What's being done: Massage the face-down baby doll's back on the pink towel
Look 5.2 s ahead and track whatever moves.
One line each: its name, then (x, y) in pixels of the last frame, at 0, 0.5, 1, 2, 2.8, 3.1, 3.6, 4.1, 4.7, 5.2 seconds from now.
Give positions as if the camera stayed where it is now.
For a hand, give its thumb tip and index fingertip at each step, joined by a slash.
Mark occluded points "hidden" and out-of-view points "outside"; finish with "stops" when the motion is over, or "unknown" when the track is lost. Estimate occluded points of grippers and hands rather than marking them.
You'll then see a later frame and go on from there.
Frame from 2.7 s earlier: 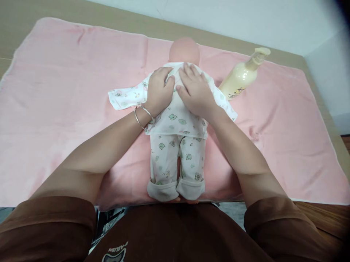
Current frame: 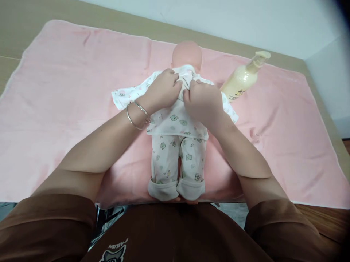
left hand: (182, 81)/(172, 90) (183, 88)/(179, 92) (183, 88)/(183, 91) (179, 82)/(179, 84) (177, 81)/(179, 79) (182, 84)/(181, 86) (178, 83)/(179, 87) (177, 81)/(179, 83) (178, 81)/(183, 79) (180, 89)/(189, 82)
right hand: (185, 89)/(188, 92) (187, 83)/(190, 77) (190, 85)/(189, 83) (189, 84)/(191, 87) (187, 81)/(192, 79) (188, 82)/(194, 79) (191, 88)/(191, 88) (185, 89)/(184, 89) (184, 87)/(186, 87) (190, 80)/(192, 77)

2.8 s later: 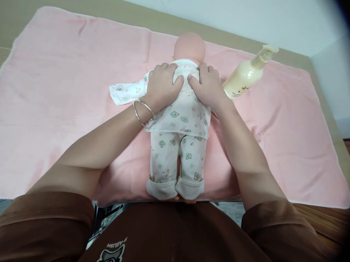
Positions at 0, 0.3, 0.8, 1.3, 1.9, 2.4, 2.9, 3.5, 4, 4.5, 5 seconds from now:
left hand: (179, 77)/(180, 75) (183, 79)/(182, 81) (179, 78)/(181, 83) (178, 76)/(180, 78) (179, 77)/(185, 74) (182, 85)/(191, 77) (178, 73)/(183, 70) (179, 76)/(185, 73) (177, 71)/(179, 79) (179, 83)/(175, 83) (184, 84)/(181, 87)
right hand: (189, 77)/(194, 75) (190, 77)/(196, 74) (193, 85)/(193, 84) (187, 85)/(185, 85) (186, 82)/(187, 83) (192, 75)/(194, 73) (195, 75)/(193, 81) (194, 72)/(194, 77) (189, 88)/(192, 81) (189, 83)/(194, 75) (189, 78)/(192, 75)

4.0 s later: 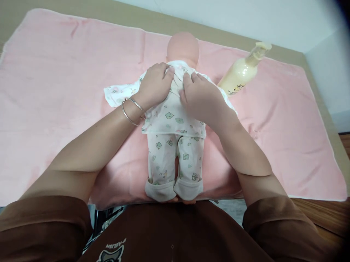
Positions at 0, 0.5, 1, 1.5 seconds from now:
left hand: (171, 71)/(174, 79) (174, 82)/(170, 82) (179, 83)/(176, 87) (173, 73)/(173, 71)
right hand: (184, 88)/(187, 81) (183, 82)/(189, 75) (184, 78)/(187, 74) (183, 81)/(185, 82)

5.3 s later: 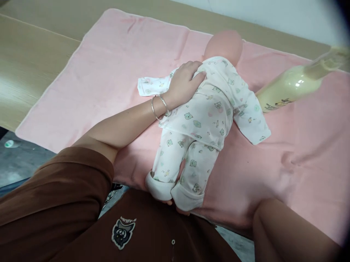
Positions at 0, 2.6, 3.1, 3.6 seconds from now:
left hand: (204, 72)/(207, 72) (322, 23)/(325, 28) outside/(349, 13) outside/(324, 17)

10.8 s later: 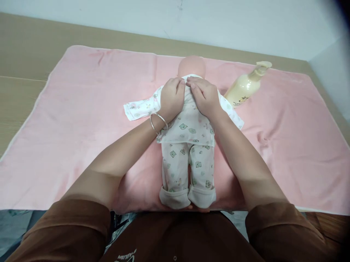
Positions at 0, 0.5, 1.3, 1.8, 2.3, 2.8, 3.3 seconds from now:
left hand: (181, 80)/(187, 87) (179, 88)/(184, 81) (180, 87)/(185, 85) (184, 95)/(187, 84) (190, 100)/(192, 89) (187, 97)/(191, 91) (184, 92)/(188, 90)
right hand: (191, 82)/(183, 85) (194, 94)/(203, 81) (189, 102)/(194, 86) (192, 93)/(197, 79) (200, 88)/(199, 86) (198, 94)/(196, 92) (195, 96)/(197, 87)

